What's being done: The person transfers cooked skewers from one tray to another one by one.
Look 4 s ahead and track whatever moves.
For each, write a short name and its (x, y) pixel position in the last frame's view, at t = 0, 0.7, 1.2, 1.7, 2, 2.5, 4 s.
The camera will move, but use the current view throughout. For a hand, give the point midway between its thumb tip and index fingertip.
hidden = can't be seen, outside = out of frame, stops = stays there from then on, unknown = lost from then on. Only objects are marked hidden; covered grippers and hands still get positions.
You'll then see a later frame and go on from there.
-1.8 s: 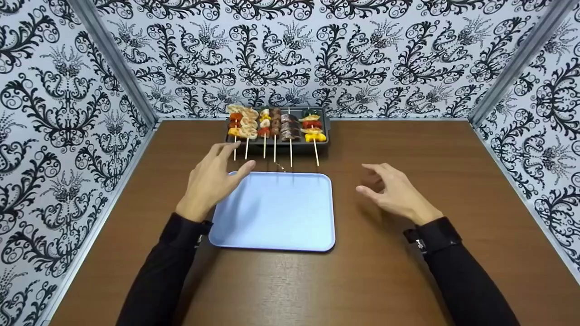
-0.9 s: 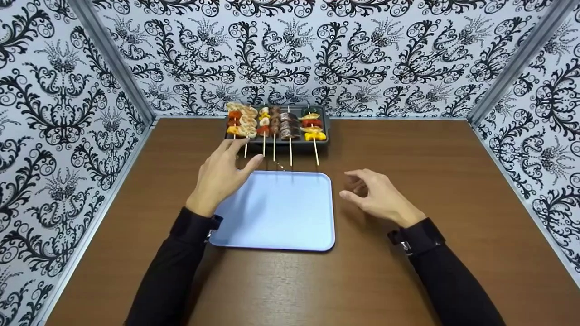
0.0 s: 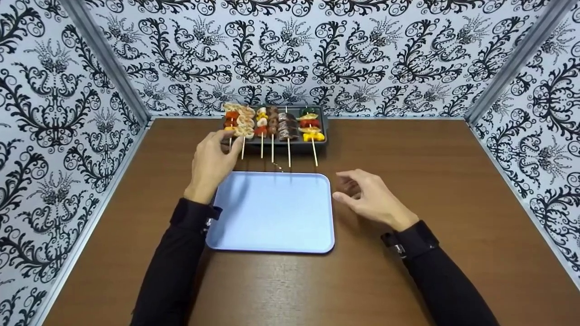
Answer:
left hand: (240, 138) (232, 146) (235, 150) (233, 151) (231, 151) (227, 153) (231, 154)
right hand: (337, 188) (336, 182) (333, 182) (332, 180) (330, 179) (327, 180) (343, 182)

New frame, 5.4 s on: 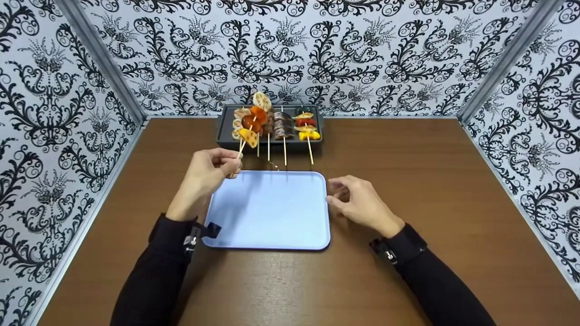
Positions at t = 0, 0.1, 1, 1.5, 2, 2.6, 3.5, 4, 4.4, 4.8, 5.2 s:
skewer with lotus root and red and orange vegetable slices: (254, 120) (255, 121) (272, 130) (282, 137) (295, 149) (306, 161) (313, 181) (310, 189) (307, 192) (306, 198) (310, 198)
left hand: (240, 163) (242, 163) (253, 173) (262, 181) (272, 190) (282, 203) (285, 218) (286, 224) (288, 229) (293, 238) (303, 245)

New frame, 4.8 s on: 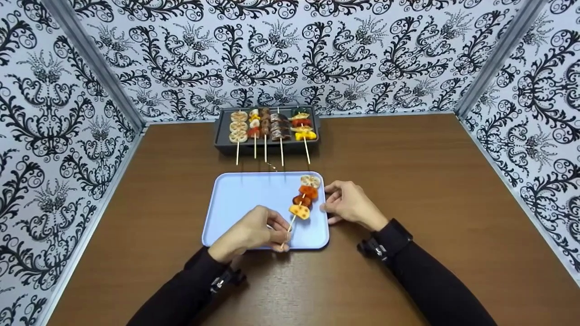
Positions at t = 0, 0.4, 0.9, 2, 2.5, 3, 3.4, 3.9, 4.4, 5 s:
left hand: (292, 238) (302, 244) (312, 246) (318, 249) (318, 250) (305, 225) (282, 196) (255, 178) (246, 174) (240, 160)

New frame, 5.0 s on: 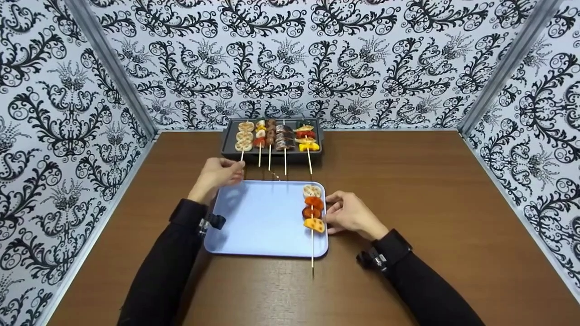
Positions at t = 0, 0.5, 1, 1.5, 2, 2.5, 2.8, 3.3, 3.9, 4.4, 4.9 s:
skewer of three lotus root slices: (245, 137) (244, 137) (244, 137) (246, 136) (246, 136) (245, 132) (245, 131) (250, 131) (257, 132) (264, 134) (276, 141)
left hand: (244, 168) (245, 162) (246, 163) (245, 163) (245, 162) (245, 161) (244, 161) (248, 164) (252, 168) (257, 173) (267, 182)

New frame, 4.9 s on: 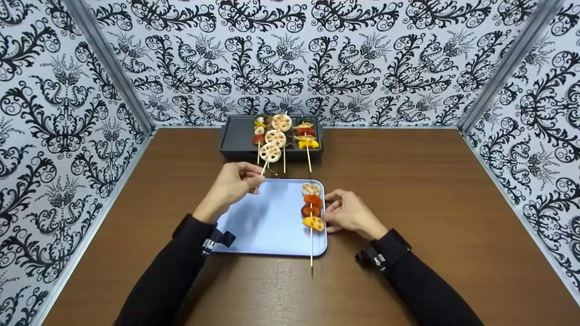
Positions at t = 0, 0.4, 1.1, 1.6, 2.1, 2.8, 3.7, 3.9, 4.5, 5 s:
skewer of three lotus root slices: (275, 139) (280, 144) (284, 150) (288, 159) (289, 166) (289, 178) (292, 196) (289, 199) (285, 202) (290, 206)
left hand: (265, 180) (267, 184) (272, 192) (274, 201) (276, 209) (275, 221) (275, 239) (273, 240) (280, 243) (289, 248)

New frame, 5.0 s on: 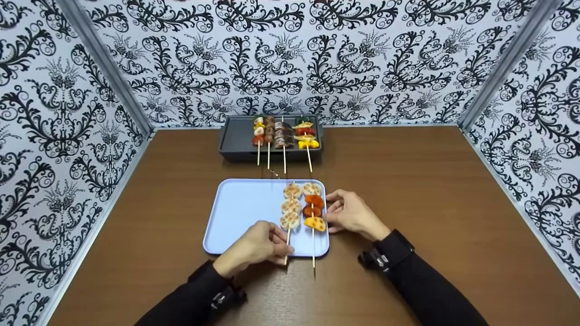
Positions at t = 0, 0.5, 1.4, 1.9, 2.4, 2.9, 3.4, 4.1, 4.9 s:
left hand: (291, 250) (297, 251) (282, 221) (268, 190) (259, 173) (258, 165) (258, 159) stops

